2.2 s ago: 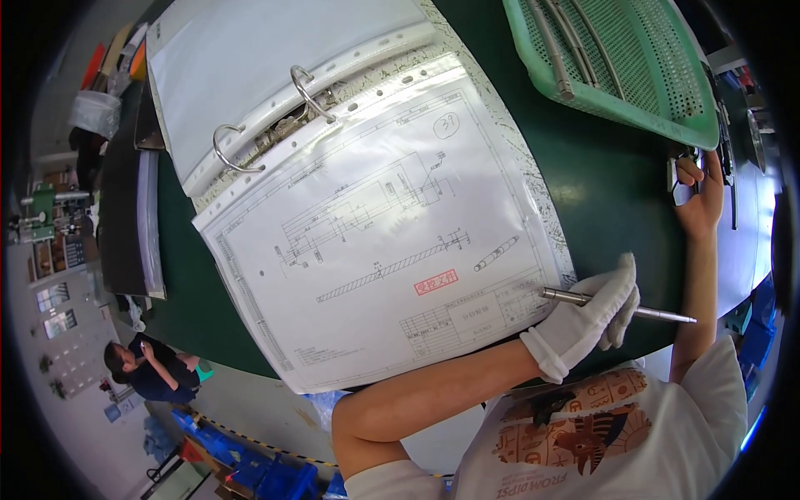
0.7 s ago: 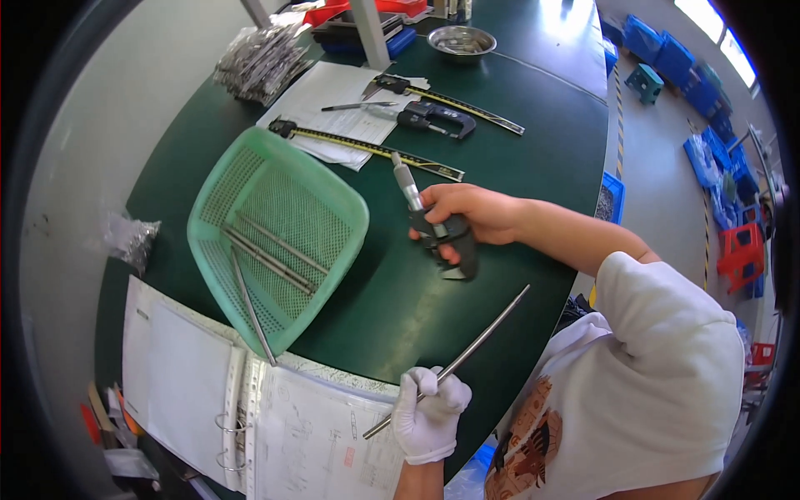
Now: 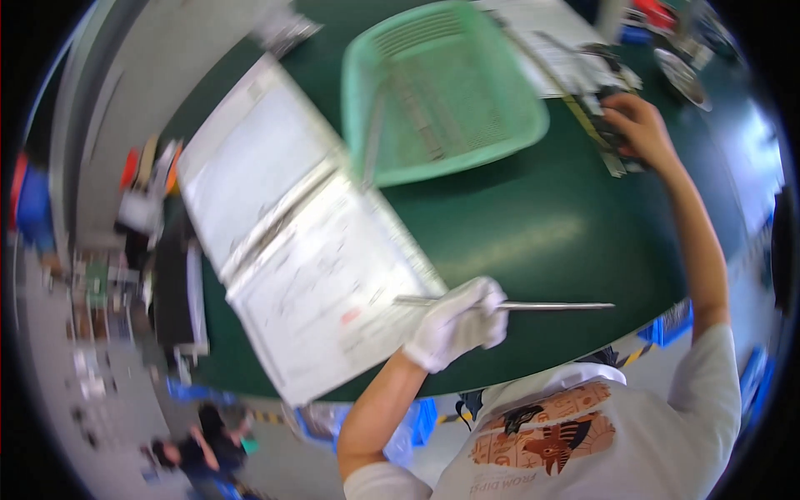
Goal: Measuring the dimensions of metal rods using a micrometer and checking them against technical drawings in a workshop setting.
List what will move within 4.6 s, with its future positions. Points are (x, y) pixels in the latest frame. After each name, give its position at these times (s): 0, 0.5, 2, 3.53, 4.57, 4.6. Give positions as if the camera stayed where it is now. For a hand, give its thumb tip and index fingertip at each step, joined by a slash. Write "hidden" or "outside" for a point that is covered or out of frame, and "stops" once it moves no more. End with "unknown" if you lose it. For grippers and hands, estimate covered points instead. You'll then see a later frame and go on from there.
steel rod: (372, 140) (372, 140) (379, 126) (393, 52) (411, 119) (417, 118)
left hand: (478, 275)/(487, 306) (495, 309)/(501, 329) (376, 124)/(364, 123) (415, 40)/(409, 48) (420, 115)/(394, 129) (432, 126)/(401, 137)
right hand: (608, 112)/(605, 107) (604, 122)/(617, 112) (579, 227)/(582, 218) (570, 230)/(569, 220) (578, 213)/(567, 189) (580, 207)/(568, 182)

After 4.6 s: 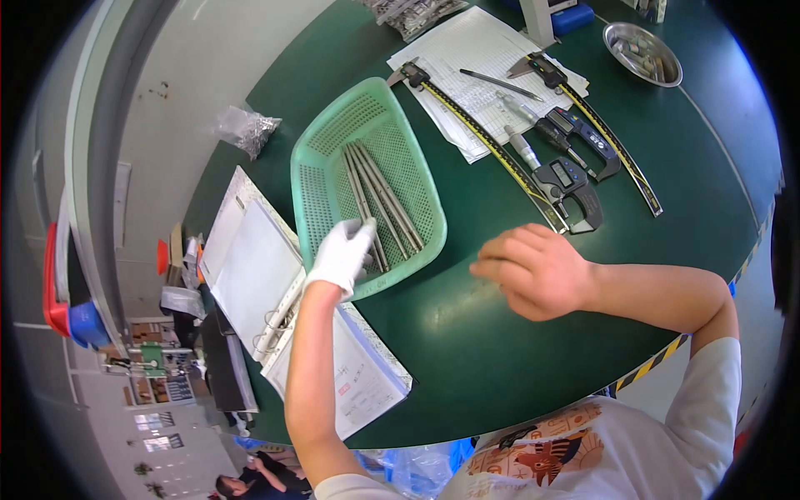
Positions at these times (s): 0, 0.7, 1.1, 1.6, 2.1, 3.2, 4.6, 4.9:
round steel bowl: (642, 54) (642, 54) (635, 79) (398, 371) (381, 369) hidden (433, 345) (435, 343)
left hand: (374, 221)/(361, 226) (451, 251)/(417, 244) (416, 214)/(415, 231) (380, 288)/(396, 288) (400, 306)/(404, 304) unknown
right hand: (512, 281)/(485, 268) (640, 97)/(643, 61) (670, 90)/(674, 80) (539, 320)/(531, 320) (494, 352)/(480, 342) (447, 334)/(432, 326) (463, 358)/(452, 349) (471, 344)/(461, 336)

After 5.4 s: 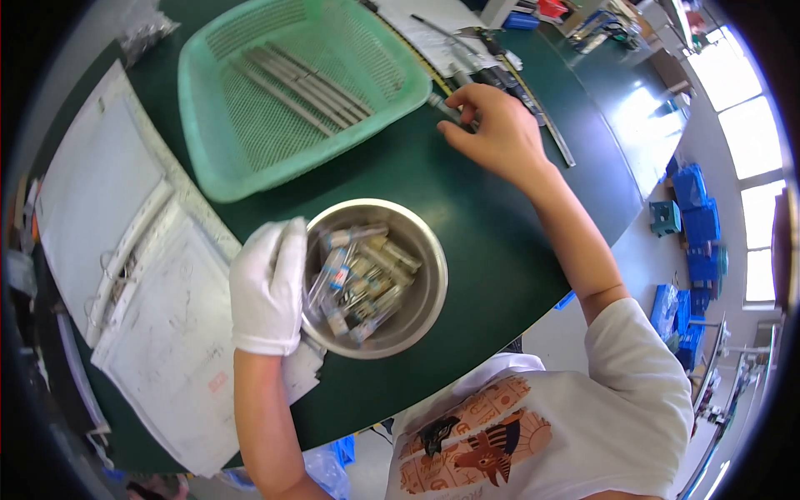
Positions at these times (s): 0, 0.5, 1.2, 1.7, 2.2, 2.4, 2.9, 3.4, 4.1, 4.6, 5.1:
right hand: (450, 125)/(461, 113) (399, 284)/(401, 276) (409, 275)/(406, 269) (403, 276)/(400, 268) unknown

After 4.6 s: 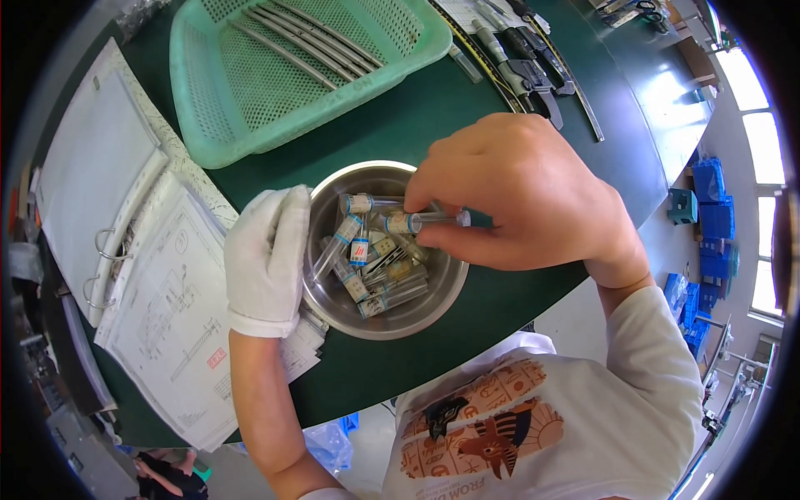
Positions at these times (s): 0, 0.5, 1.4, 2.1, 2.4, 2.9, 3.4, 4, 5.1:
bunch of clear gauge tubes: hidden hidden hidden (403, 197) (409, 234) hidden hidden hidden hidden
clear gauge tube with yellowed label: hidden hidden hidden hidden hidden hidden (365, 247) (416, 295) (416, 295)
left hand: (300, 199)/(302, 208) (300, 199)/(302, 205) (309, 193)/(311, 199) (308, 201)/(314, 203) (309, 197)/(315, 201) (309, 196)/(312, 204) (311, 199)/(312, 209) (311, 198)/(313, 206) (312, 200)/(316, 199)
right hand: (443, 224)/(444, 205) (413, 289)/(418, 270) (416, 279)/(424, 267) (416, 208)/(392, 226) (437, 263)/(437, 249) (405, 286)/(393, 265) (375, 234)/(347, 211) (403, 216)/(379, 204) (385, 233)/(369, 225)

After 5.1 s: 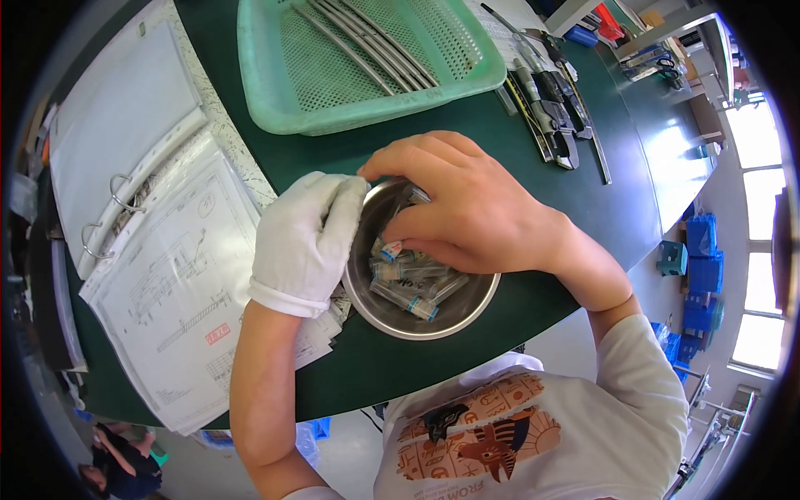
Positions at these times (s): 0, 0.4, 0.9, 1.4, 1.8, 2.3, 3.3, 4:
gauge tube with red and blue label: (392, 249) (438, 205) (447, 200) (454, 195) (389, 56) hidden hidden hidden
left hand: (357, 190)/(356, 192) (352, 194)/(353, 192) (330, 197)/(337, 200) (321, 184)/(327, 182) (396, 54)/(387, 29) (467, 89)/(455, 100) (600, 222)/(566, 217) (533, 173)/(513, 181)
right hand: (421, 234)/(410, 223) (463, 207)/(450, 189) (434, 229)/(437, 213) (492, 203)/(492, 188) (440, 108)/(447, 76) (499, 71)/(496, 58) (635, 169)/(608, 152) (537, 133)/(566, 134)

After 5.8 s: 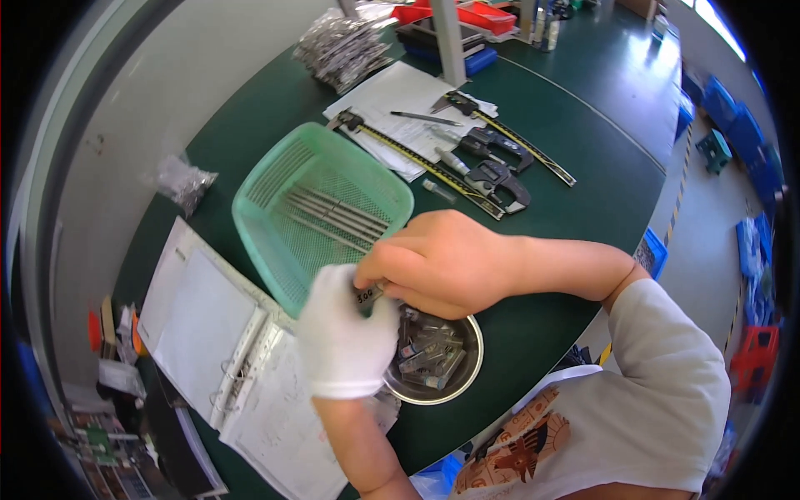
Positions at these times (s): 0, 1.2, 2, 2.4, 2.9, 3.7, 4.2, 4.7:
steel rod: (325, 231) (325, 231) (325, 231) (325, 231) (343, 268) (230, 262) (233, 252) (272, 259)
round steel bowl: (429, 350) (429, 350) (421, 352) (496, 328) (564, 114) stops
thin metal pin gauge: hidden hidden hidden hidden hidden (391, 191) (293, 282) (302, 167)
left hand: (379, 288)/(360, 275) (436, 181)/(456, 165) (339, 265)/(333, 274) (345, 305)/(343, 310) (356, 262)/(352, 271) (258, 300)/(269, 262) (286, 309)/(303, 287) (293, 256)/(302, 268)
right hand: (398, 296)/(377, 280) (414, 331)/(404, 309) (450, 320)/(469, 314) (530, 284)/(540, 284) (595, 118)/(596, 131) (414, 187)/(410, 165) (313, 273)/(304, 263) (334, 162)/(338, 154)

